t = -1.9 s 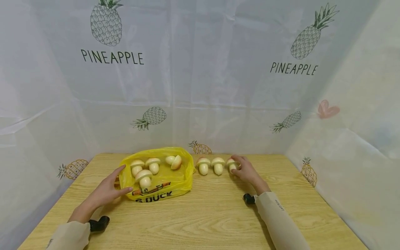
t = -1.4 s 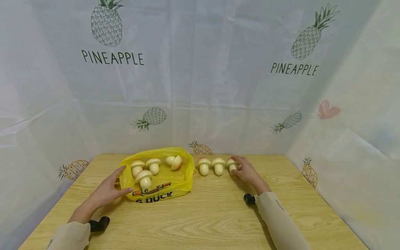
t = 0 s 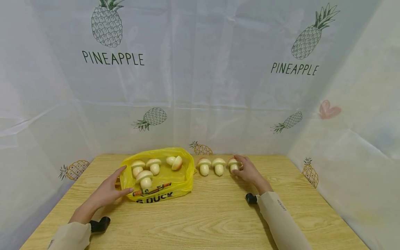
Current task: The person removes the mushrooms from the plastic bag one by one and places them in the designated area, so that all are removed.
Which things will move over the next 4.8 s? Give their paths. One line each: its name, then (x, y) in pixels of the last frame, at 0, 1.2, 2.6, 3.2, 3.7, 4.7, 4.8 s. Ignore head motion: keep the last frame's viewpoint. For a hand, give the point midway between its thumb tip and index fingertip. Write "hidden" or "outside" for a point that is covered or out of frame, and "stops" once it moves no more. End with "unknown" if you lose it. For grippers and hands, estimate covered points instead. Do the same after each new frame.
cream mushroom with pinkish cap: (175, 162) (175, 162) (175, 162) (173, 163) (171, 164) (165, 169) (165, 169)
right hand: (235, 165) (232, 155) (177, 164) (171, 165) (169, 167) (165, 169) (165, 169)

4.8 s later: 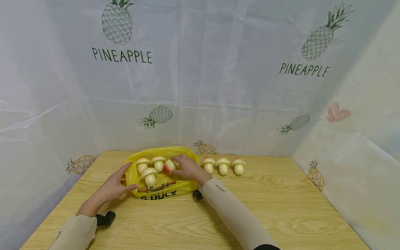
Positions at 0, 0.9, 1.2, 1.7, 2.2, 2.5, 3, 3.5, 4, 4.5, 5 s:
cream mushroom with pinkish cap: (169, 167) (171, 168) (171, 169) (170, 170) (173, 169) (173, 168) (173, 167) (174, 166) (178, 162) (191, 162) (209, 162)
right hand: (169, 167) (168, 169) (168, 170) (167, 172) (169, 170) (170, 172) (170, 171) (171, 169) (175, 166) (189, 167) (209, 167)

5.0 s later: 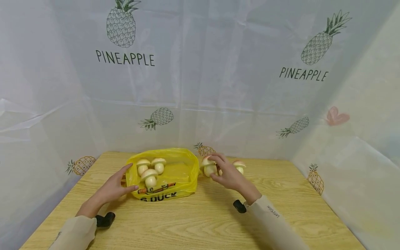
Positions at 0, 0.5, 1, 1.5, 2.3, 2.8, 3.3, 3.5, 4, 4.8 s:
cream mushroom with pinkish cap: (210, 164) (233, 163) (249, 162) (253, 163) (254, 167) stops
right hand: (210, 169) (233, 167) (250, 165) (256, 166) (257, 169) (256, 169) (255, 169) (255, 169) (255, 169) (249, 163)

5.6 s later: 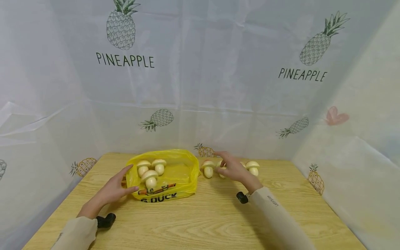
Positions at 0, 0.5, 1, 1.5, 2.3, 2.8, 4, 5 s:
cream mushroom with pinkish cap: (150, 178) (150, 178) (150, 178) (150, 178) (149, 179) (149, 179) (149, 176) (172, 174)
right hand: (214, 163) (194, 164) (174, 168) (157, 173) (145, 178) (144, 181) (145, 177) (168, 175)

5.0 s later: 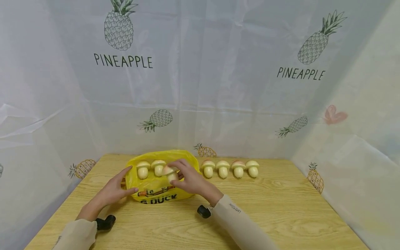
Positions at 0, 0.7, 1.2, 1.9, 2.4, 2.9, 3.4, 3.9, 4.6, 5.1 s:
cream mushroom with pinkish cap: (171, 174) (199, 176) (211, 180) (224, 176) (222, 177) (219, 178) stops
right hand: (167, 175) (197, 179) (211, 184) (225, 179) (223, 179) (219, 179) (216, 181) (216, 181) (216, 180) (219, 177)

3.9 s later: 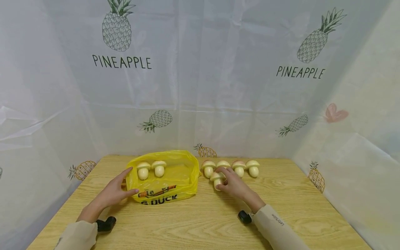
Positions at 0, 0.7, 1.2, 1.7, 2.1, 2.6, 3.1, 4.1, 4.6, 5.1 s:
right hand: (216, 181) (216, 180) (219, 177) (220, 170) (207, 171) (182, 173) (165, 171) (155, 171) stops

